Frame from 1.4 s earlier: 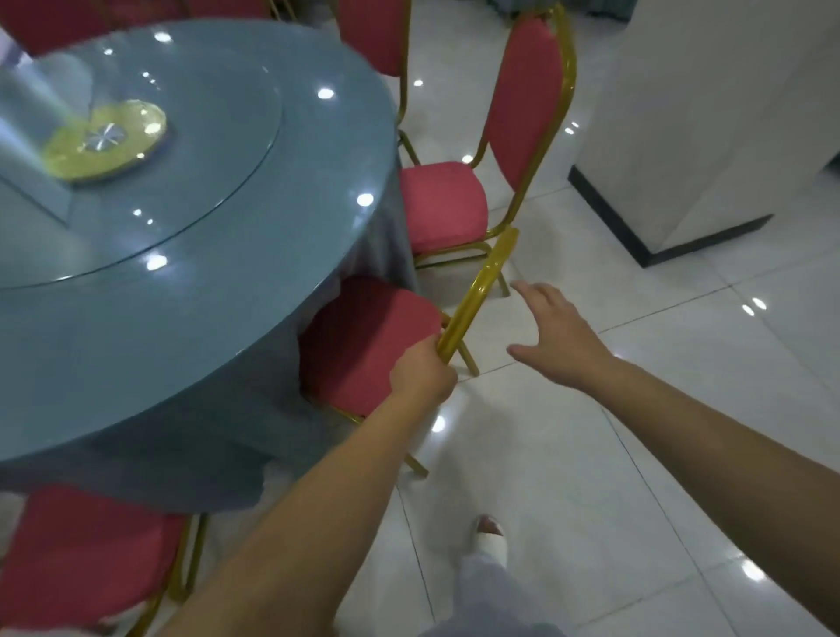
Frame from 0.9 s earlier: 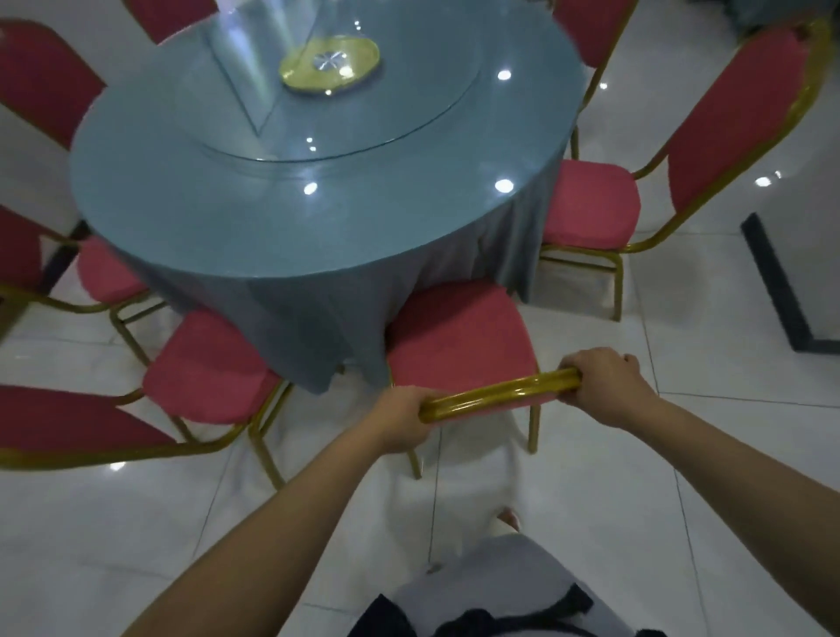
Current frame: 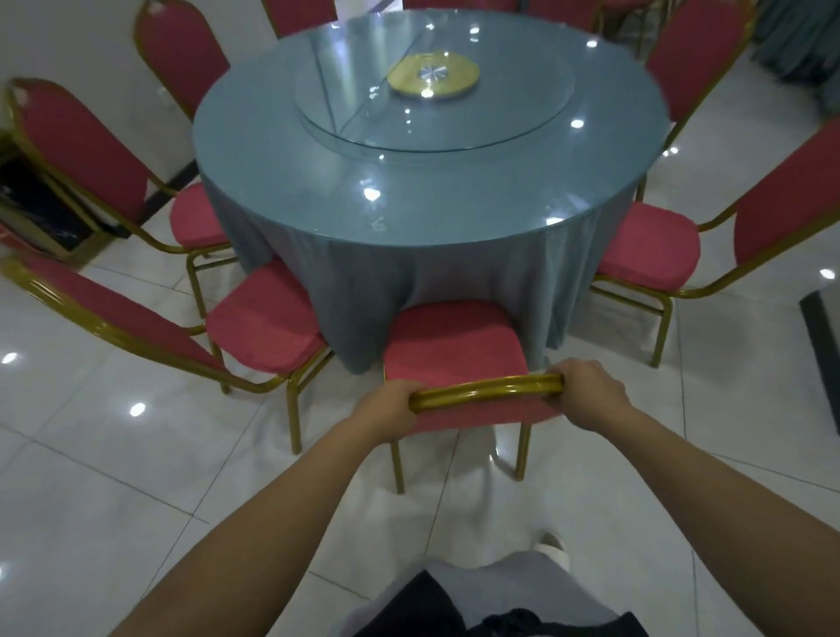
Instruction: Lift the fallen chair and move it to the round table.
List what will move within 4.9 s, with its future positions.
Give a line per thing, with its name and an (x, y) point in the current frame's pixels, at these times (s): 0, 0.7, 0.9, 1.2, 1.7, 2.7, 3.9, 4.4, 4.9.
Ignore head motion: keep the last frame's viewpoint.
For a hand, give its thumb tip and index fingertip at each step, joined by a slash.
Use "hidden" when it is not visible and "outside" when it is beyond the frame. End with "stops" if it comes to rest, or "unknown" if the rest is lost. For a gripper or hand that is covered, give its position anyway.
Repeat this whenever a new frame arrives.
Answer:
red padded chair with gold frame: (463, 381) (474, 357) (477, 362) (487, 357) (551, 335) stops
red padded chair with gold frame: (690, 252) (690, 252) (690, 252) (690, 252) (690, 252) (705, 228) (698, 291) (639, 259) (616, 261)
left hand: (412, 413)/(434, 403) (447, 379)/(463, 378) (455, 387)/(468, 386) (542, 378)/(531, 341) (745, 334)/(735, 291) outside outside outside outside/(815, 185)
right hand: (548, 396)/(544, 398) (585, 346)/(586, 350) (599, 349)/(593, 356) (610, 359)/(604, 325) (832, 359)/(839, 327) outside outside outside outside/(815, 128)

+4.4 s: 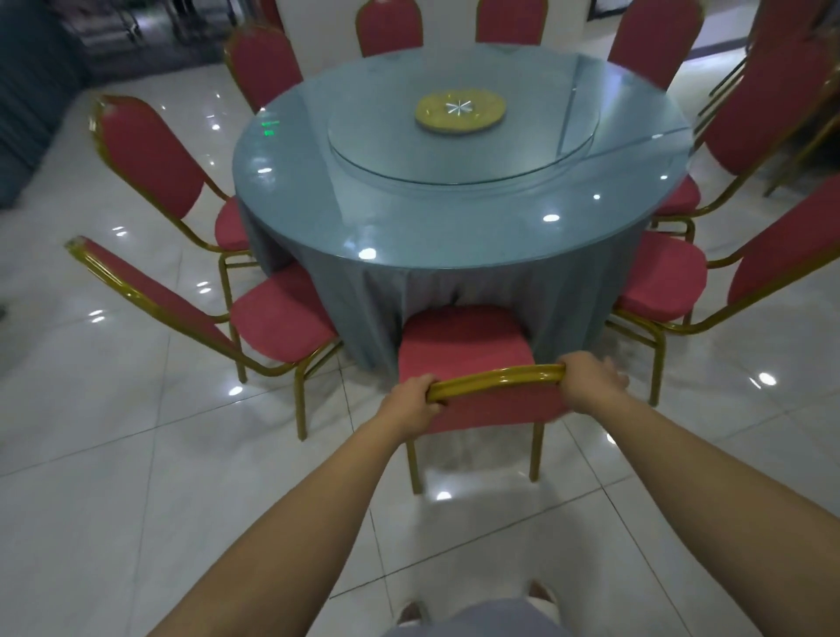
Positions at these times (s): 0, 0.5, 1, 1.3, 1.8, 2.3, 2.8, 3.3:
red padded chair with gold frame: (475, 381) (469, 369) (453, 361) (471, 348) stops
red padded chair with gold frame: (698, 273) (698, 273) (698, 273) (698, 273) (698, 273) (740, 242) (753, 292) (709, 280)
left hand: (442, 409)/(441, 399) (448, 392)/(447, 373) (652, 363)/(632, 319) (751, 341)/(728, 299) outside outside outside (831, 266)/(839, 255)
right hand: (574, 380)/(554, 384) (568, 367)/(544, 333) (732, 384)/(734, 333) outside outside outside outside outside

